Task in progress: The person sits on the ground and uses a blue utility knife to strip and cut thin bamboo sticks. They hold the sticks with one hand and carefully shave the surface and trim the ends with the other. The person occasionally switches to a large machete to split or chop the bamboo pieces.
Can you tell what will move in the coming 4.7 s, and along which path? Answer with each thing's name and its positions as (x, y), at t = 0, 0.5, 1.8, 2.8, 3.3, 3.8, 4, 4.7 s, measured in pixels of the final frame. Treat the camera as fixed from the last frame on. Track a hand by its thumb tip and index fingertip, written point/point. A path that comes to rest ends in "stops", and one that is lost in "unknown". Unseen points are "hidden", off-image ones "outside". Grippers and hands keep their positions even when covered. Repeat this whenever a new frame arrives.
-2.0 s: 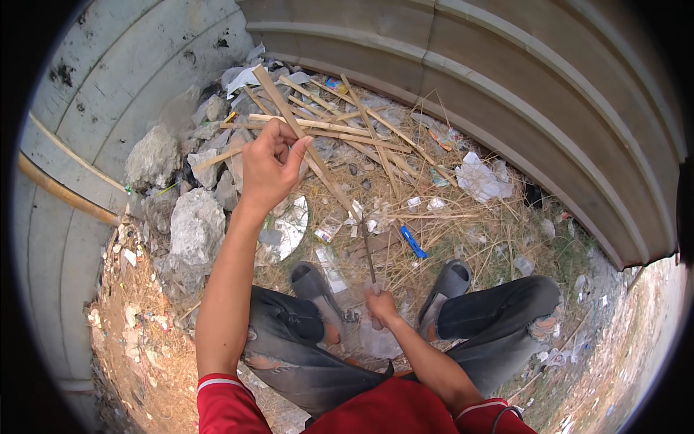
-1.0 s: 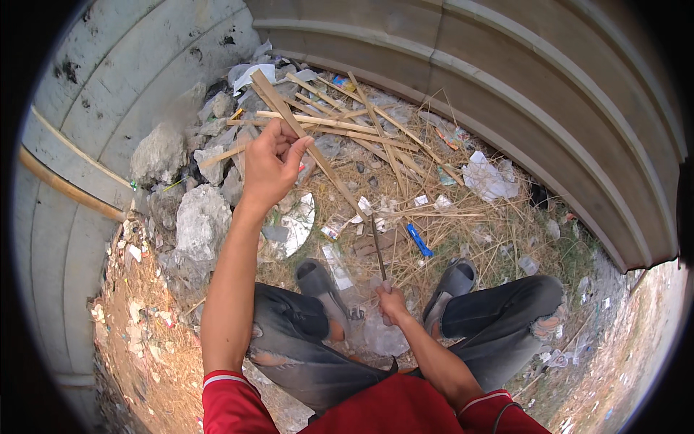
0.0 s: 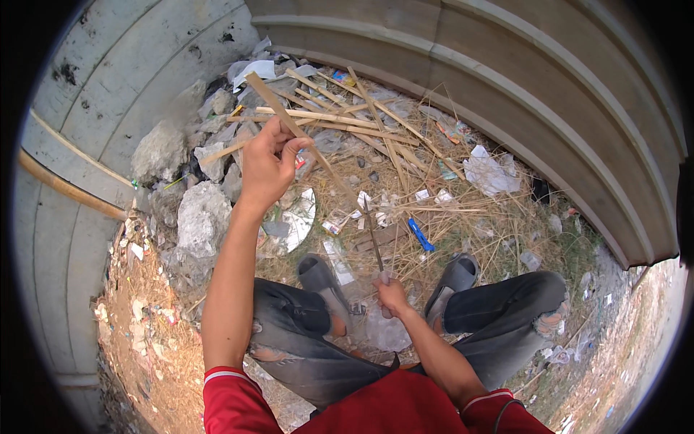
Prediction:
long thin bamboo strip: (312, 148) (310, 146) (293, 147) (295, 165) (299, 214) (306, 257) (312, 240) (396, 204)
large machete: (377, 252) (380, 243) (589, 183) hidden hidden hidden hidden hidden
blue utility knife: (421, 235) (421, 235) (421, 235) (421, 235) (420, 234) (415, 223) (412, 161) (432, 134)
left hand: (300, 138)/(299, 131) (300, 137)/(297, 129) (291, 134)/(287, 138) (200, 139)/(263, 135) (279, 202)/(287, 194) (296, 262)/(305, 243) (278, 253)/(299, 240) (382, 234)/(388, 213)
right hand: (376, 279)/(378, 284) (374, 282)/(376, 285) (569, 253)/(562, 257) (434, 226)/(435, 216) (424, 245)/(431, 234) (414, 236)/(423, 230) (422, 176)/(428, 172) (404, 167)/(430, 174)

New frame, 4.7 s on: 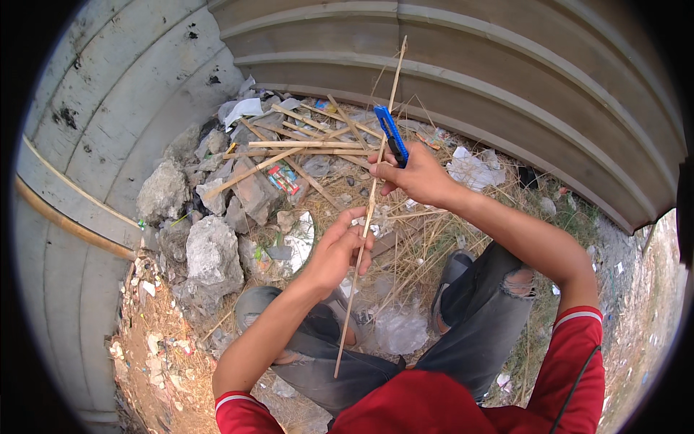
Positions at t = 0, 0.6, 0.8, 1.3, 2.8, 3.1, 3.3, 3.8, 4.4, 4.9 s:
long thin bamboo strip: (372, 201) (350, 179) (351, 179) (352, 179) (365, 182) (361, 181) (364, 181) (364, 183) (353, 175) (349, 175)
blue utility knife: (391, 136) (391, 203) (392, 200) (379, 215) (386, 208) (384, 214) (384, 216) (381, 220) (378, 212) (375, 214)
left hand: (362, 228)/(368, 211) (350, 201)/(345, 178) (353, 209)/(348, 182) (369, 216)/(356, 186) (367, 220)/(368, 189) (373, 220)/(365, 185) (376, 219)/(365, 189) (373, 221)/(364, 199) (363, 211)/(357, 196) (363, 220)/(348, 187)
right hand: (374, 168)/(397, 170) (392, 222)/(399, 211) (387, 223)/(395, 216) (375, 230)/(390, 224) (383, 224)/(396, 230) (383, 230)/(391, 232) (382, 231)/(388, 233) (378, 234)/(384, 237) (368, 224)/(369, 232) (368, 229)/(382, 231)

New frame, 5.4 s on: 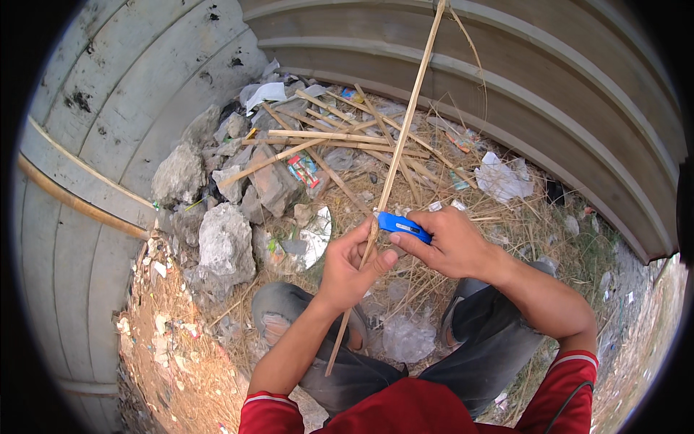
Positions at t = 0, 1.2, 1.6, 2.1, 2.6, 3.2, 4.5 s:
long thin bamboo strip: (387, 190) (376, 191) (393, 188) (395, 193) (391, 214) (357, 219) (408, 236)
blue utility knife: (404, 228) (396, 235) (485, 142) (419, 227) (412, 212) (492, 130) (471, 133)
left hand: (394, 254)/(380, 210) (382, 232)/(381, 218) (391, 242)/(396, 221) (381, 245)/(388, 218) (383, 251)/(393, 234) (349, 273)/(353, 249) (383, 288)/(391, 269)
right hand: (396, 246)/(412, 245) (390, 245)/(412, 243) (472, 141)/(480, 166) (409, 244)/(424, 234) (404, 217)/(426, 214) (484, 131)/(498, 151) (464, 131)/(476, 149)

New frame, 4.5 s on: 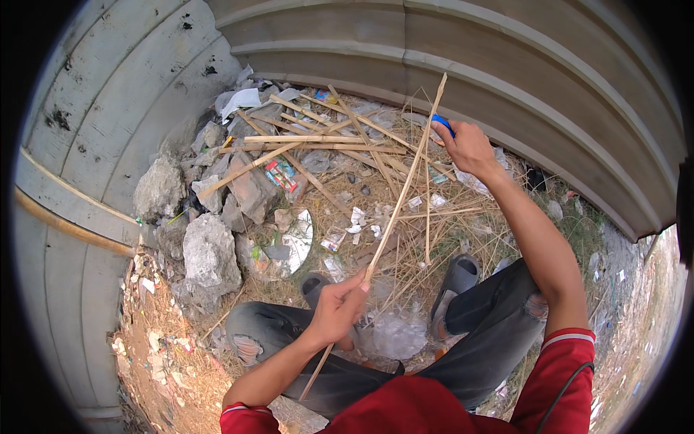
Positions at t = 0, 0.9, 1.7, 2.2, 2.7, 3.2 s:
long thin bamboo strip: (387, 233) (342, 208) (381, 224) (356, 218) (393, 245) (387, 250)
blue utility knife: (445, 126) (367, 244) (424, 159) (373, 236) (467, 127) (468, 121)
left hand: (366, 287)/(373, 267) (343, 255)/(337, 230) (367, 277)/(365, 254) (352, 264)/(354, 242) (370, 299)/(367, 277) (360, 305)/(368, 281)
right hand: (437, 124)/(451, 141) (358, 252)/(383, 250) (410, 164)/(429, 180) (369, 236)/(387, 231) (455, 126)/(467, 141) (460, 122)/(470, 133)

